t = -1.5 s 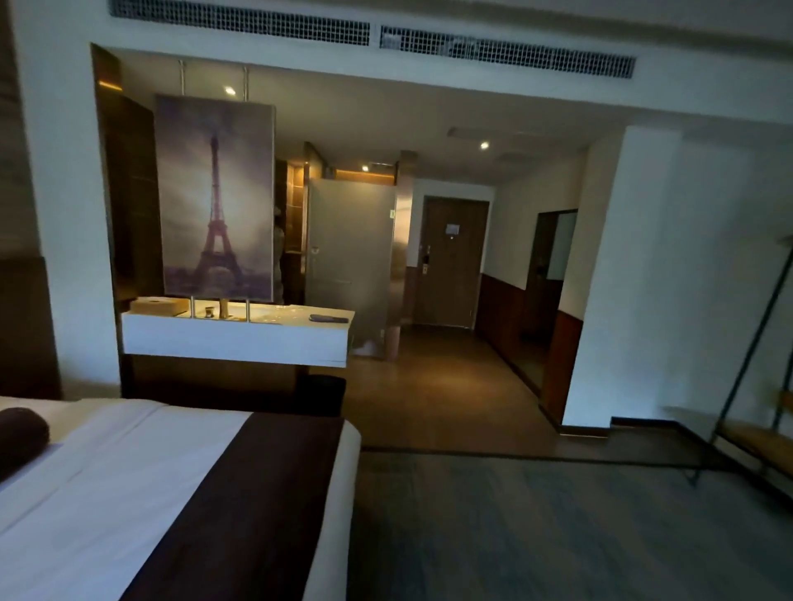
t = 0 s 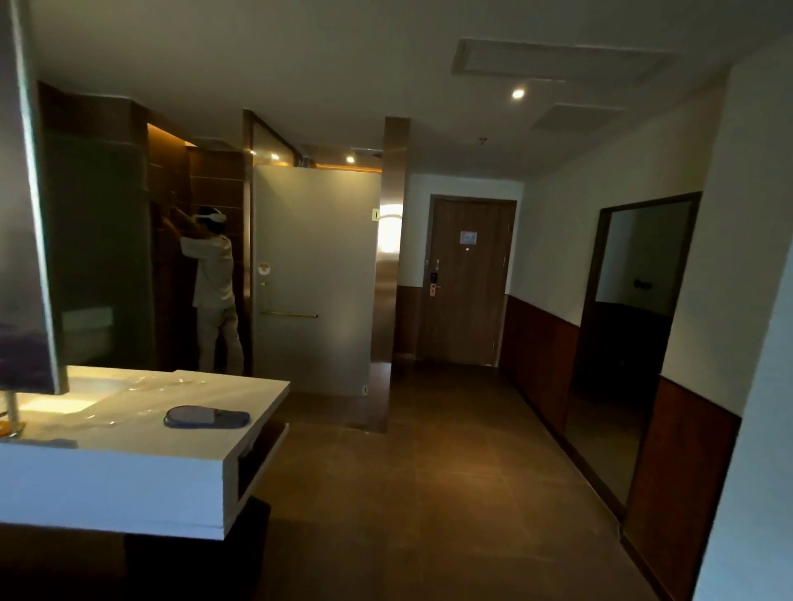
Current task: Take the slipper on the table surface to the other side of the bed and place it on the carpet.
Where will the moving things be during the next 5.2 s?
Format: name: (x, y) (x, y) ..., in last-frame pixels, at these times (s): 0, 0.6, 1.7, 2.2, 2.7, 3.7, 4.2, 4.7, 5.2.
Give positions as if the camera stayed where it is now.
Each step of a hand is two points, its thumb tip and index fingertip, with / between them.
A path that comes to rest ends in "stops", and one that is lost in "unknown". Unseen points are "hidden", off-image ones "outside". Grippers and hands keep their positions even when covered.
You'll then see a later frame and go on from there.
grey slipper: (207, 418) (207, 418) (207, 418) (207, 418) (213, 417) (105, 468) (33, 482) outside outside

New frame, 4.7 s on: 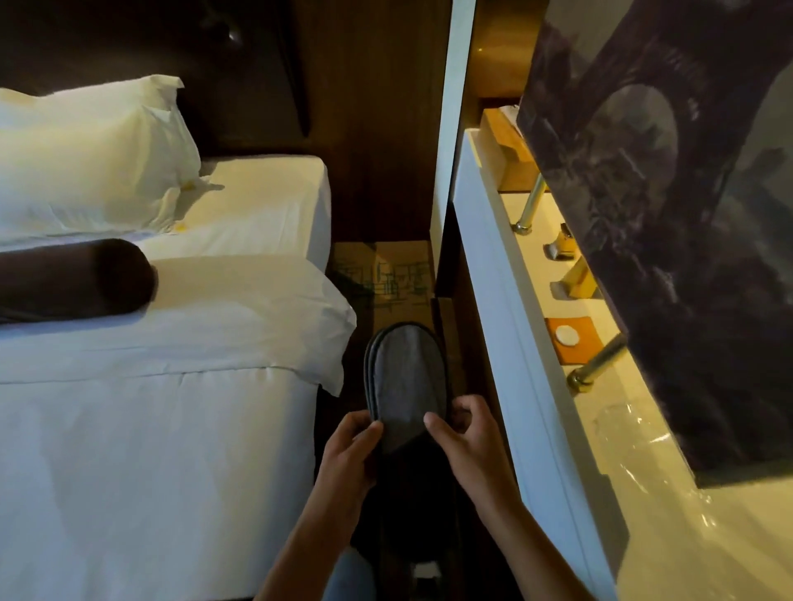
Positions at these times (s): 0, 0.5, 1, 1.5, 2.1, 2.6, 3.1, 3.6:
grey slipper: (411, 442) (393, 329) (406, 355) (402, 366) (409, 375) (402, 396) stops
left hand: (383, 425)/(392, 424) (378, 314)/(389, 320) (394, 340)/(409, 347) (398, 349)/(409, 358) (400, 357)/(402, 354) (402, 360)/(402, 356) stops
right hand: (427, 411)/(448, 398) (400, 311)/(418, 310) (410, 345)/(420, 345) (407, 362)/(414, 366) (414, 375)/(415, 374) (405, 402)/(404, 406) stops

